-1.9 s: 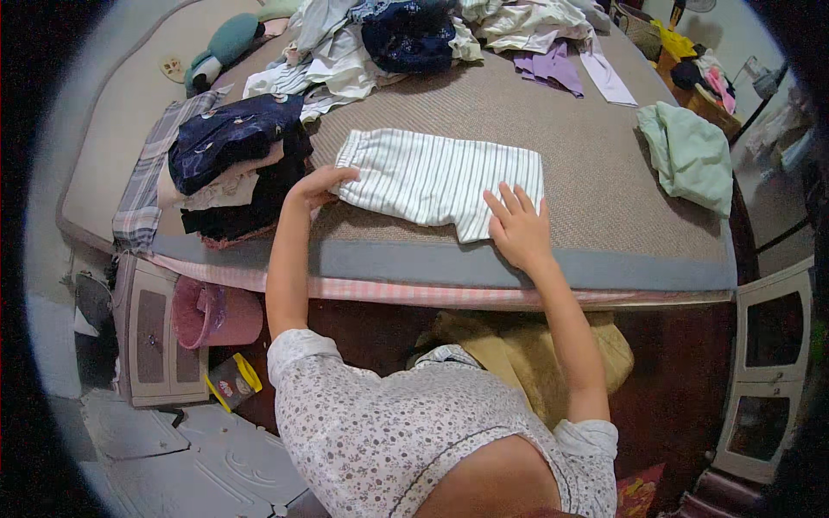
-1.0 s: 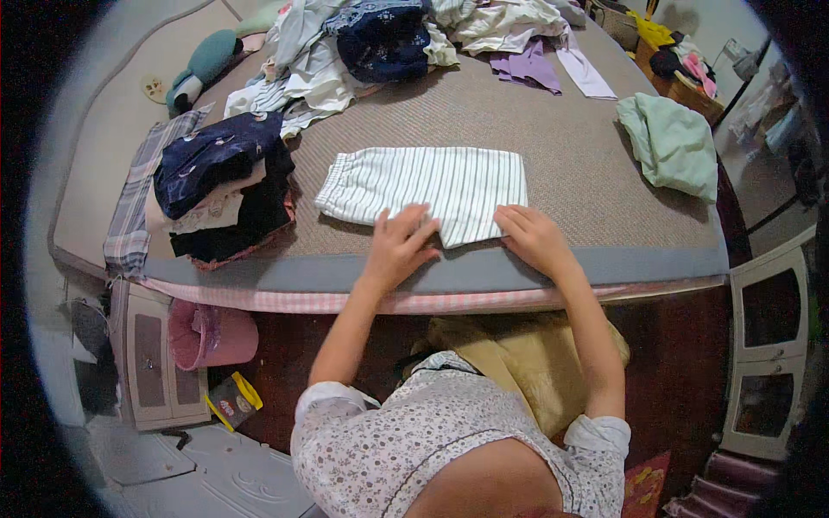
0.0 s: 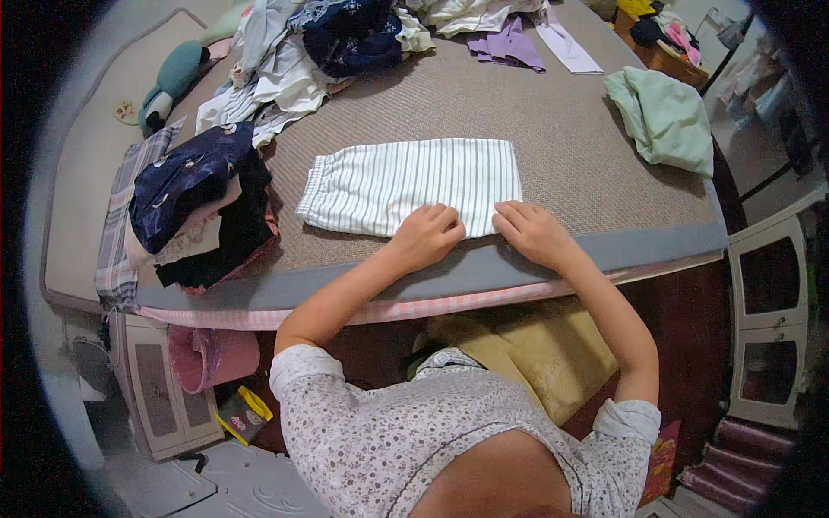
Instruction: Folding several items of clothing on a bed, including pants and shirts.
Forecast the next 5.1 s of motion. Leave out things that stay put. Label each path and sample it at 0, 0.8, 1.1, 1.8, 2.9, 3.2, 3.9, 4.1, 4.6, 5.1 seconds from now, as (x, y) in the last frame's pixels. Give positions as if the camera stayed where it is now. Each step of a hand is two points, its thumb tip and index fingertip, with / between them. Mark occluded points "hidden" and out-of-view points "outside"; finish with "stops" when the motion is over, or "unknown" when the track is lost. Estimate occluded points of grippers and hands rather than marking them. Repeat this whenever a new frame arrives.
white striped shorts: (414, 183) (412, 176) (412, 179) (415, 180) (404, 183) (409, 181) (413, 180) (420, 177) (474, 170) (473, 172)
left hand: (458, 240)/(453, 231) (462, 219)/(447, 203) (454, 219)/(453, 208) (434, 235)/(441, 214) (332, 196)/(311, 206) (328, 186)/(321, 190) (330, 170)/(325, 168) (349, 164)/(337, 160) (495, 204)/(500, 186) (488, 222)/(494, 190)
right hand: (508, 234)/(503, 222) (498, 211)/(511, 205) (492, 221)/(497, 211) (482, 237)/(474, 208) (478, 225)/(452, 202) (463, 232)/(454, 204) (461, 231)/(455, 205) (459, 232)/(453, 206) (449, 235)/(453, 203) (501, 224)/(492, 200)

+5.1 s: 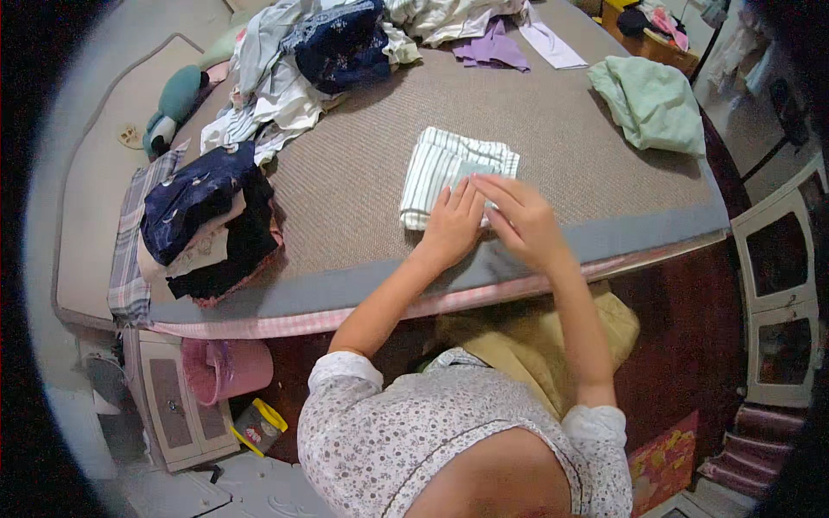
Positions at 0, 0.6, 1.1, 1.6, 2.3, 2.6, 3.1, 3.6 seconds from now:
white striped shorts: (456, 175) (464, 177) (486, 197) (667, 80) (654, 99) stops
navy embroidered dress with white ruffle sleeves: (342, 47) (342, 47) (342, 47) (342, 47) (342, 47) (342, 47) (351, 69) (495, 201)
left hand: (477, 222)/(479, 191) (438, 182)/(430, 177) (453, 204)/(468, 198) (651, 76)/(653, 86) (524, 130)/(518, 132) (347, 106)/(354, 112) (441, 113)/(438, 119) (337, 256)/(346, 253)
right hand: (483, 221)/(474, 200) (490, 191)/(507, 165) (513, 214)/(519, 191) (695, 96)/(704, 84) (631, 207)/(648, 187) (556, 214)/(569, 185) (564, 210)/(579, 186) (578, 227)/(588, 211)

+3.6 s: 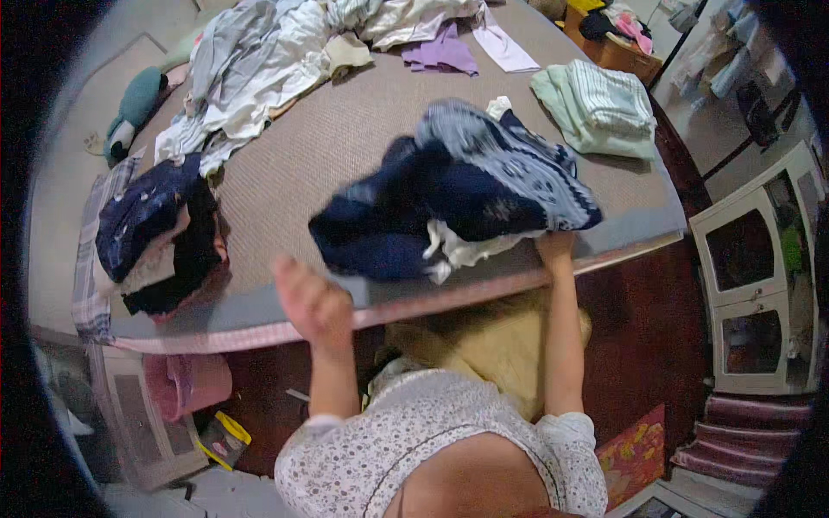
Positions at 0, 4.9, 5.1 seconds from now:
navy embroidered dress with white ruffle sleeves: (453, 194) outside (473, 102)

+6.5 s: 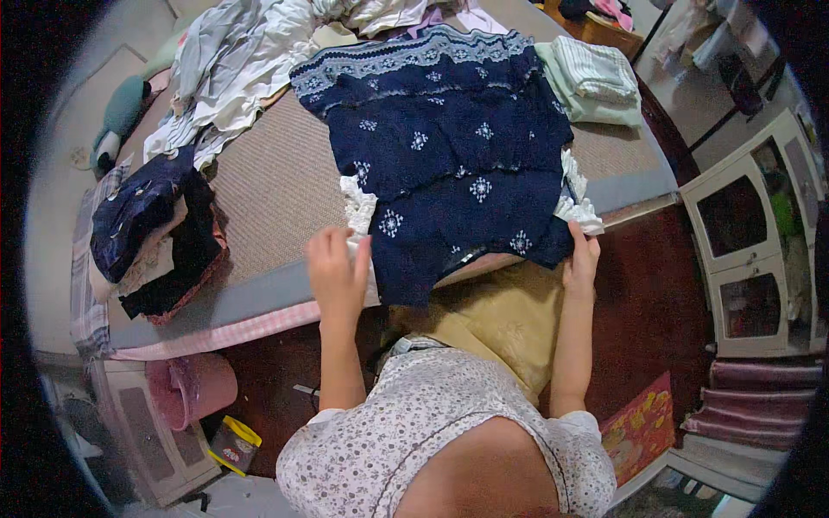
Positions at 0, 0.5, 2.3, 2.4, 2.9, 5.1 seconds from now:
navy embroidered dress with white ruffle sleeves: (451, 158) (450, 160) (450, 163) (450, 163) (448, 160) outside
left hand: (372, 243)/(350, 235) (392, 258)/(382, 227) (378, 257)/(359, 245) (388, 276)/(366, 247) (383, 290)/(394, 273) unknown
right hand: (573, 223)/(577, 216) (582, 224)/(581, 219) (560, 240)/(564, 218) (555, 251)/(557, 222) (558, 245)/(551, 229) (719, 7)/outside

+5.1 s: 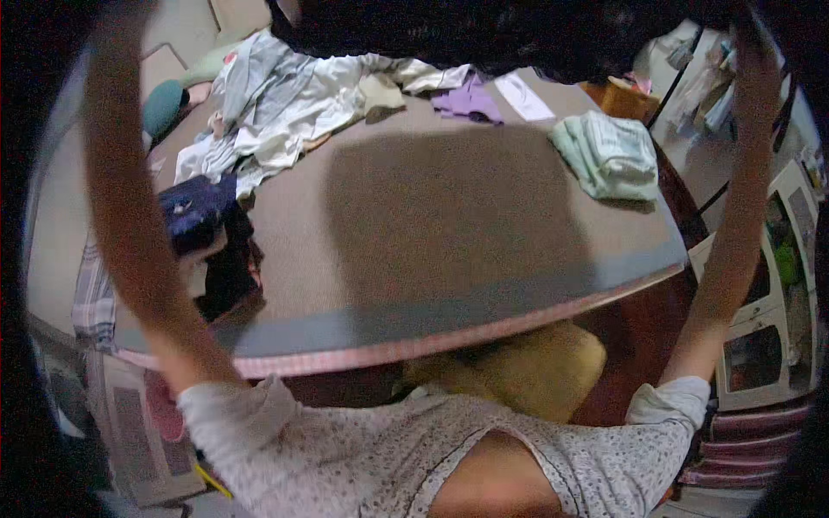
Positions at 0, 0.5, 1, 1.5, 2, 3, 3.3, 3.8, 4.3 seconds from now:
navy embroidered dress with white ruffle sleeves: (499, 32) (452, 234) (466, 225) (468, 209) (443, 206) (440, 221) (440, 221) (445, 230) (447, 225)
left hand: (201, 26)/(191, 13) (369, 379)/(387, 360) (545, 137)/(553, 141) (520, 123)/(525, 126) (468, 112)/(471, 110) (492, 96)/(489, 90) (344, 113)/(338, 115) (344, 156)/(338, 169) (356, 130)/(350, 134)
right hand: (735, 81)/(733, 67) (566, 326)/(557, 304) (565, 205)/(584, 204) (548, 218)/(561, 196) (499, 225)/(505, 209) (536, 309)/(546, 276) (594, 316)/(596, 295) (369, 309)/(373, 281) (375, 264)/(384, 259)

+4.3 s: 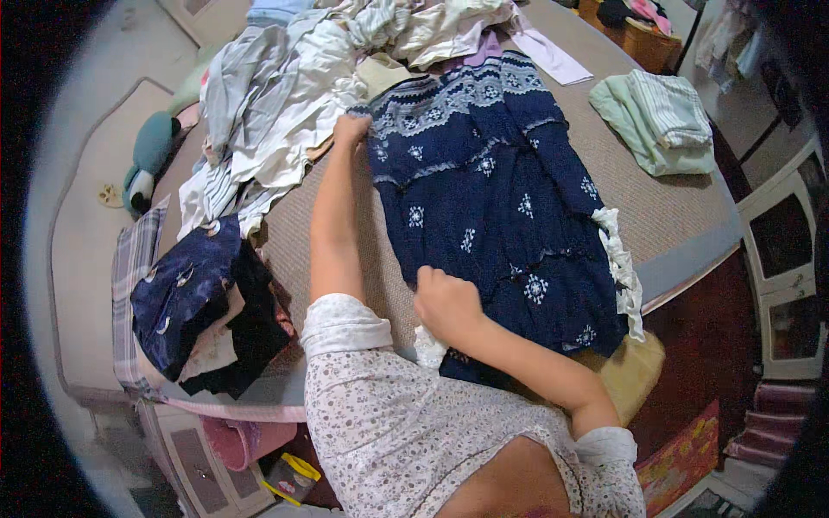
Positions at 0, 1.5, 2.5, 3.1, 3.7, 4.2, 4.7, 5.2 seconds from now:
navy embroidered dress with white ruffle sleeves: (492, 214) (499, 221) (512, 272) (511, 247) (503, 249) (501, 246) (494, 252) (507, 248)
left hand: (371, 121)/(366, 127) (398, 354)/(408, 321) (442, 462)/(457, 436) (335, 234)/(341, 224) (390, 204)/(392, 210) (370, 205)/(374, 208) (373, 215)/(355, 222) (402, 231)/(398, 233)
right hand: (423, 289)/(432, 283) (638, 343)/(623, 312) (655, 413)/(640, 409) (697, 193)/(681, 175) (598, 191)/(600, 191) (610, 187)/(625, 172) (591, 249)/(610, 212) (641, 329)/(631, 316)

